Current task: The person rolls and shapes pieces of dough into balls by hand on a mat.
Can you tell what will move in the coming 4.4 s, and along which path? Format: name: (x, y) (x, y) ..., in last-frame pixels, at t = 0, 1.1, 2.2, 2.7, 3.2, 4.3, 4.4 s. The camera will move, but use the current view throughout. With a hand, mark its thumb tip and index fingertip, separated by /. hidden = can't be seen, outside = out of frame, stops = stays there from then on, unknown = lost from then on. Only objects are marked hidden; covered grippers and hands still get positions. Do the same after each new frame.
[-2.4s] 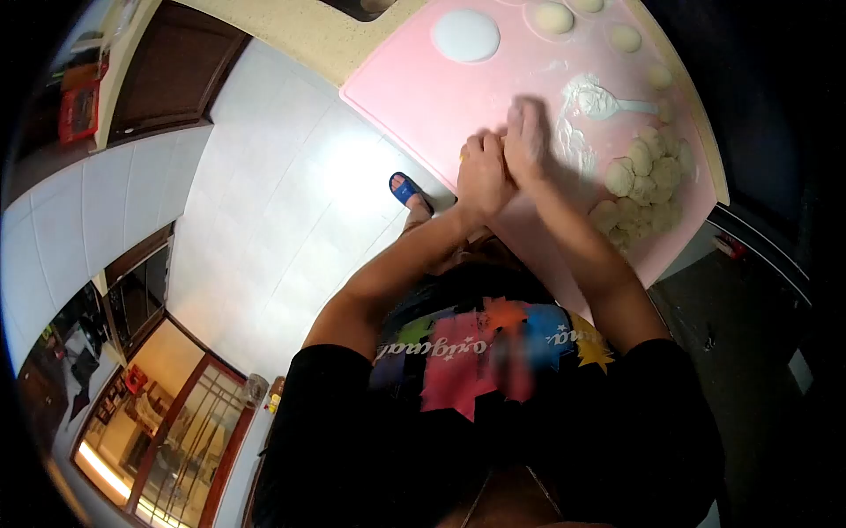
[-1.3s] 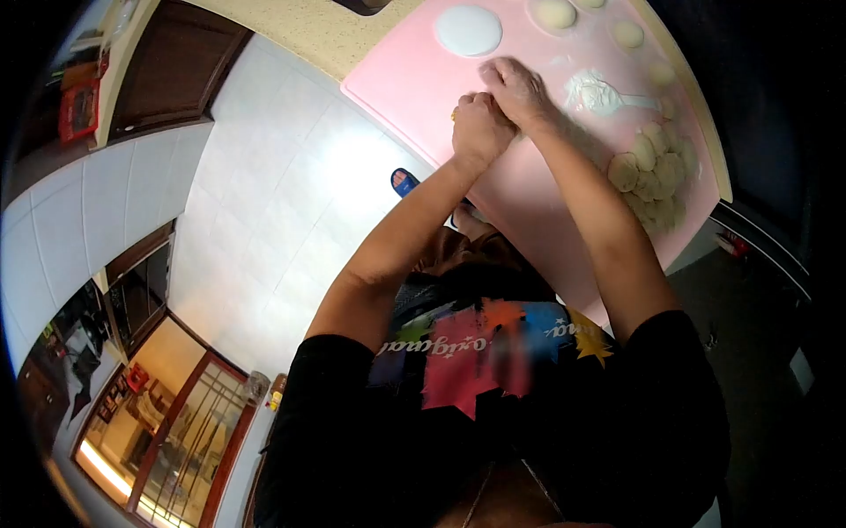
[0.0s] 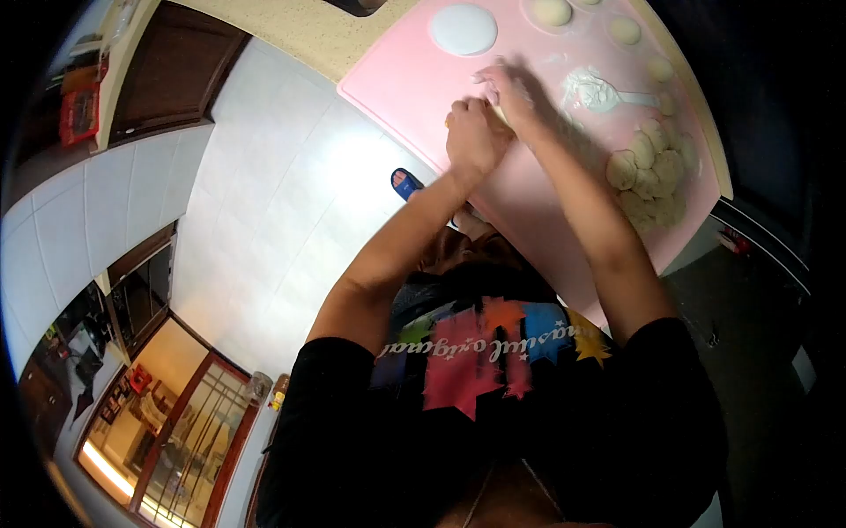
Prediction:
pale dough ball: (501, 116) hidden (487, 116) (491, 138) hidden (499, 114) (501, 131)
left hand: (508, 139)/(490, 115) (499, 123)/(483, 94) (492, 134)/(480, 102) (506, 166)/(485, 119) (509, 166)/(491, 122) (512, 132)/(487, 100) (515, 154)/(495, 114)
right hand: (479, 81)/(476, 80) (476, 68)/(480, 60) (486, 76)/(488, 68) (491, 99)/(495, 87) (497, 106)/(502, 99) (472, 72)/(484, 69) (502, 90)/(504, 87)

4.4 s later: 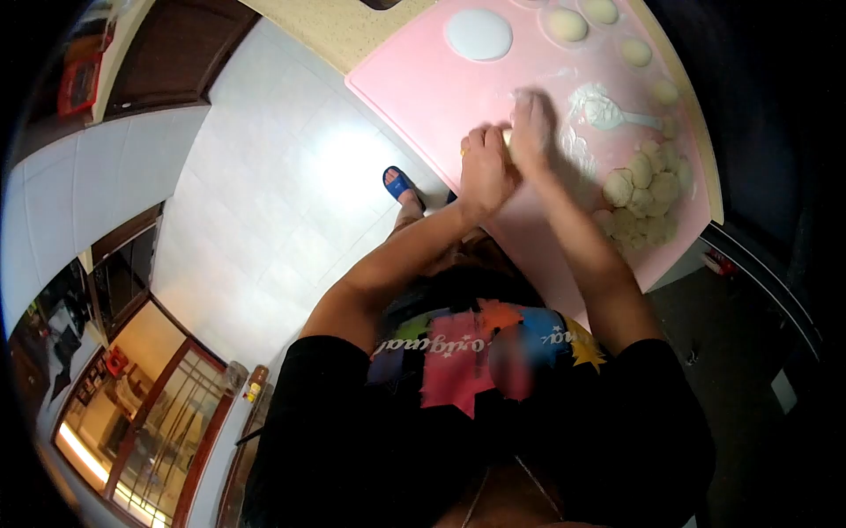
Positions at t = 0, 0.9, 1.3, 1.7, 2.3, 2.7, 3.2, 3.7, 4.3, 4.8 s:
left hand: (519, 164)/(504, 123) (504, 142)/(494, 108) (515, 181)/(505, 138) (518, 149)/(502, 115) (514, 140)/(500, 106) (508, 158)/(495, 114) (507, 177)/(494, 126) (519, 183)/(502, 123) (520, 183)/(508, 128) (530, 182)/(513, 120)
right hand: (513, 99)/(514, 96) (502, 84)/(503, 76) (512, 125)/(518, 111) (500, 86)/(504, 78) (500, 77)/(500, 73) (508, 91)/(516, 77) (508, 115)/(516, 102) (518, 118)/(525, 103) (520, 119)/(527, 106) (529, 112)/(528, 104)

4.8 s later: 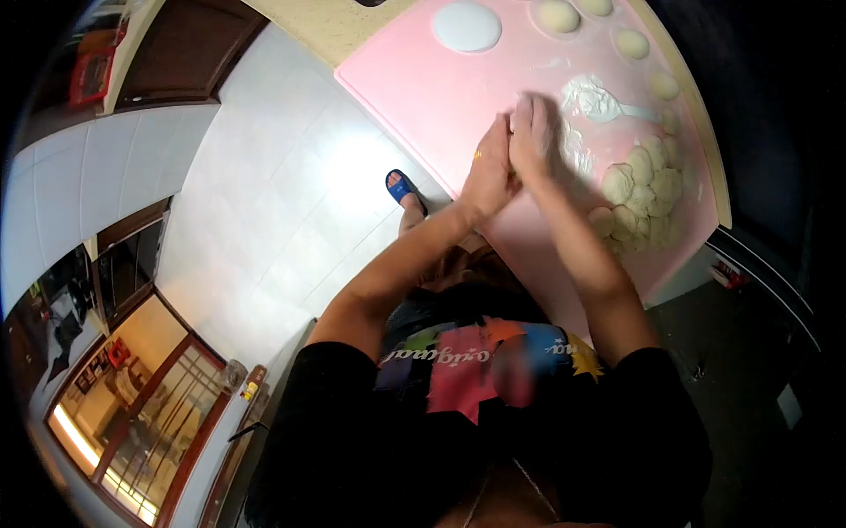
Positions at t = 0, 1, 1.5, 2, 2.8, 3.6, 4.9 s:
pale dough ball: hidden (486, 119) (489, 122) (499, 136) (498, 123) (497, 154) (494, 149)
left hand: (523, 175)/(502, 110) (485, 134)/(472, 104) (489, 144)/(476, 106) (499, 158)/(488, 118) (510, 143)/(488, 109) (503, 180)/(492, 136) (496, 182)/(492, 131)
right hand: (519, 101)/(519, 95) (470, 74)/(471, 75) (481, 85)/(483, 77) (509, 98)/(515, 87) (485, 75)/(485, 74) (511, 119)/(514, 110) (503, 115)/(511, 103)

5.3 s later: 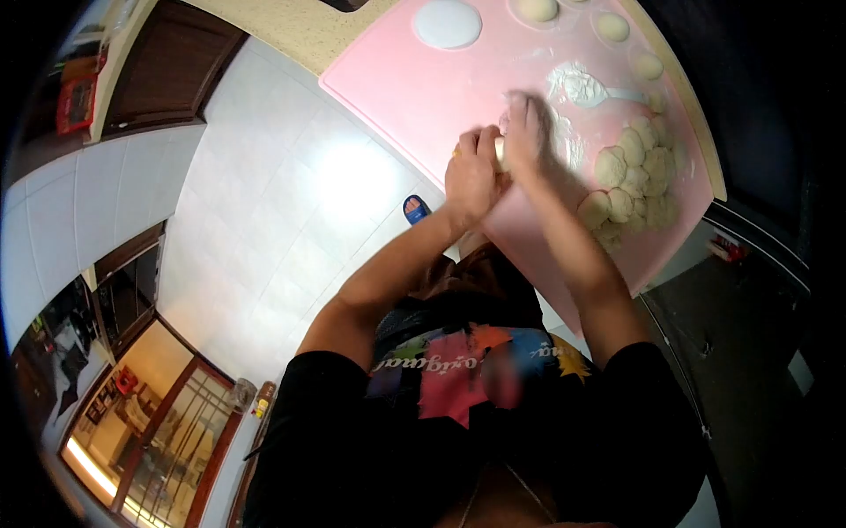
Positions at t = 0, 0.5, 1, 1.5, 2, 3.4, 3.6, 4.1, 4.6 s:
pale dough ball: (501, 152) (503, 140) (501, 129) (489, 130) (483, 137) hidden (520, 152) (487, 125) hidden
left hand: (506, 177)/(492, 128) (512, 163)/(492, 119) (513, 153)/(492, 107) (500, 147)/(478, 102) (497, 158)/(478, 113) (428, 98)/(407, 76) (426, 98)/(406, 76) (383, 93)/(379, 78) (388, 94)/(386, 79)
right hand: (507, 104)/(508, 95) (499, 83)/(486, 94) (484, 84)/(492, 86) (473, 89)/(475, 86) (481, 97)/(486, 87) (512, 99)/(528, 61) (467, 172)/(466, 133) (428, 153)/(429, 110) (424, 122)/(429, 79)

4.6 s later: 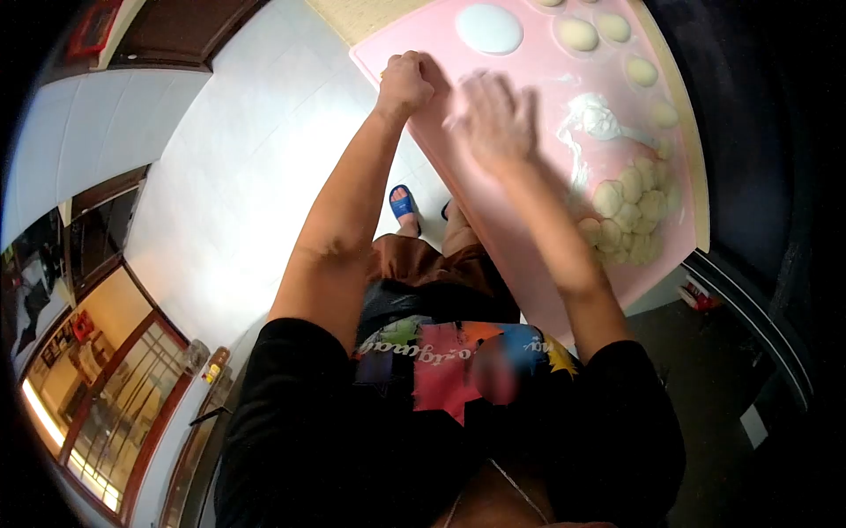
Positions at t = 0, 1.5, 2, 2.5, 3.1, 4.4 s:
pale dough ball: hidden hidden (505, 171) hidden hidden (507, 145)
left hand: (420, 85)/(421, 70) (423, 86)/(425, 72) (424, 89)/(424, 71) (418, 83)/(420, 71) (409, 78)/(418, 68) (397, 77)/(405, 65)
right hand: (452, 121)/(467, 81) (510, 165)/(523, 128) (487, 190)/(494, 154) unknown

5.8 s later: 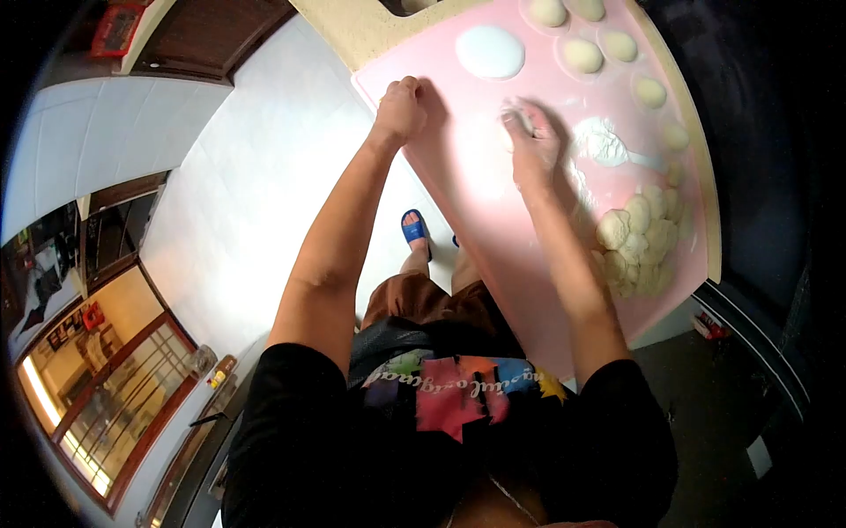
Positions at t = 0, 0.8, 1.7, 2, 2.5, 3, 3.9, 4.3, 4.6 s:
pale dough ball: (526, 125) (496, 142) (502, 151) (494, 153) (502, 160) (500, 164) (498, 170) (502, 169) (506, 167)
left hand: (412, 103)/(417, 90) (476, 123)/(470, 99) (477, 156)/(479, 126) (486, 137)/(476, 99) (483, 160)/(491, 132) (495, 143)/(500, 116) (492, 127)/(499, 107) (499, 128)/(502, 105) (499, 178)/(493, 140)
right hand: (483, 125)/(497, 102) (548, 138)/(548, 114) unknown

